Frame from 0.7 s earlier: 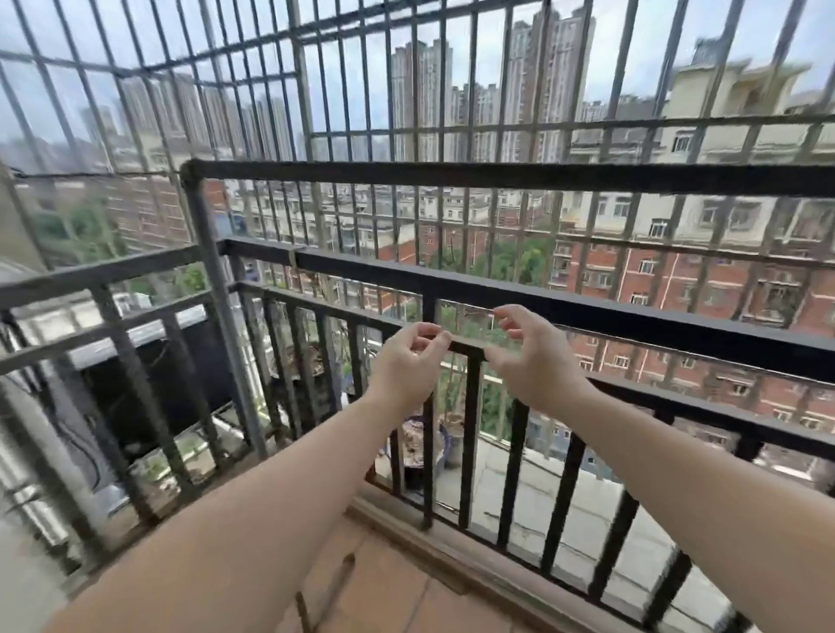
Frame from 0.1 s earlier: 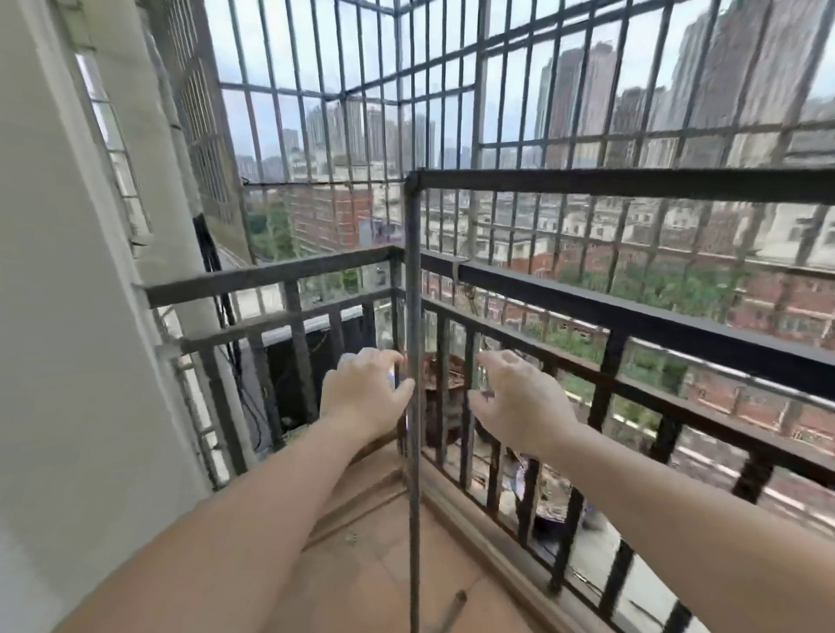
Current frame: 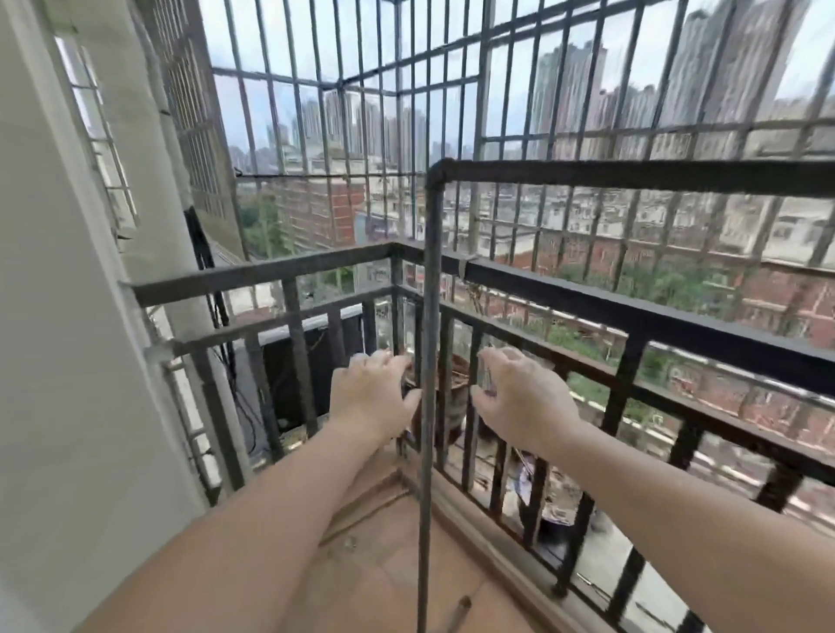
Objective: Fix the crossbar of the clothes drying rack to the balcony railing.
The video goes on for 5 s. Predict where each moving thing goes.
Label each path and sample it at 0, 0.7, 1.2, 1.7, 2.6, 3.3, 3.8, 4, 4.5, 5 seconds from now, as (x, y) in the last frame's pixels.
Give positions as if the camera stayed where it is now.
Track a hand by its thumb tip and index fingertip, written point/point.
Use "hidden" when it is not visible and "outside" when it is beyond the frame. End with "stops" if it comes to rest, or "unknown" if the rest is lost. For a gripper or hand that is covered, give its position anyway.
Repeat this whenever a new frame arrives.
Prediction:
gray metal pipe clothes drying rack: (587, 174) (477, 162) (533, 157) (560, 155) outside outside outside outside outside outside
left hand: (419, 380)/(406, 356) (437, 373)/(426, 354) (481, 350)/(472, 335) (488, 343)/(489, 328) (478, 343)/(459, 343) (806, 401)/(814, 361) outside unknown
right hand: (472, 380)/(478, 349) (428, 332)/(432, 319) (472, 310)/(476, 297) (479, 301)/(484, 289) (504, 329)/(507, 310) outside unknown

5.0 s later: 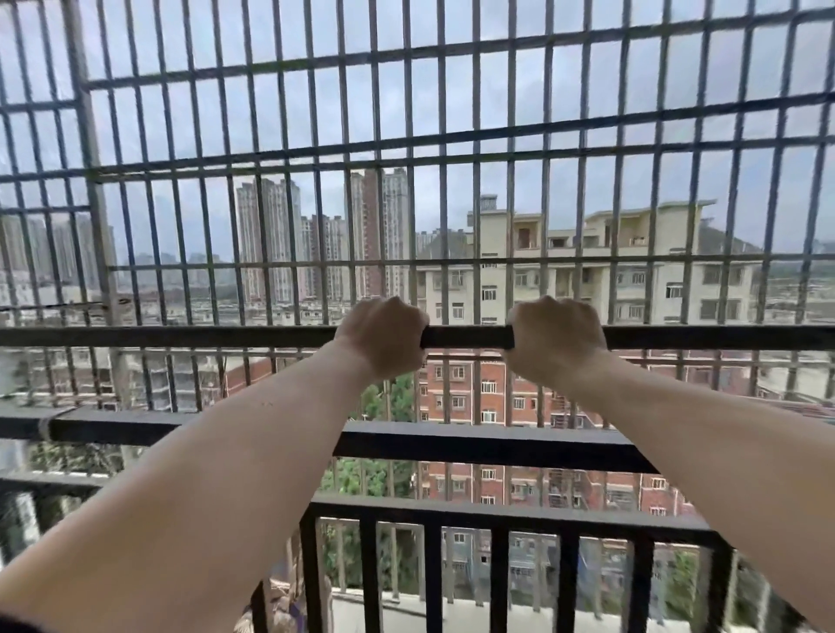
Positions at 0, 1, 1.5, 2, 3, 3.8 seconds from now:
gray metal pipe clothes drying rack: (463, 337) (338, 338) (329, 338) (333, 337) (354, 333) (352, 339)
left hand: (410, 329)/(406, 346) (302, 329)/(289, 348) (300, 329)/(274, 350) (300, 326)/(284, 345) (317, 323)/(302, 341) (316, 351)/(318, 328)
right hand: (511, 334)/(522, 346) (396, 337)/(389, 350) (388, 341)/(379, 351) (383, 331)/(384, 352) (411, 325)/(413, 347) (393, 344)/(405, 346)

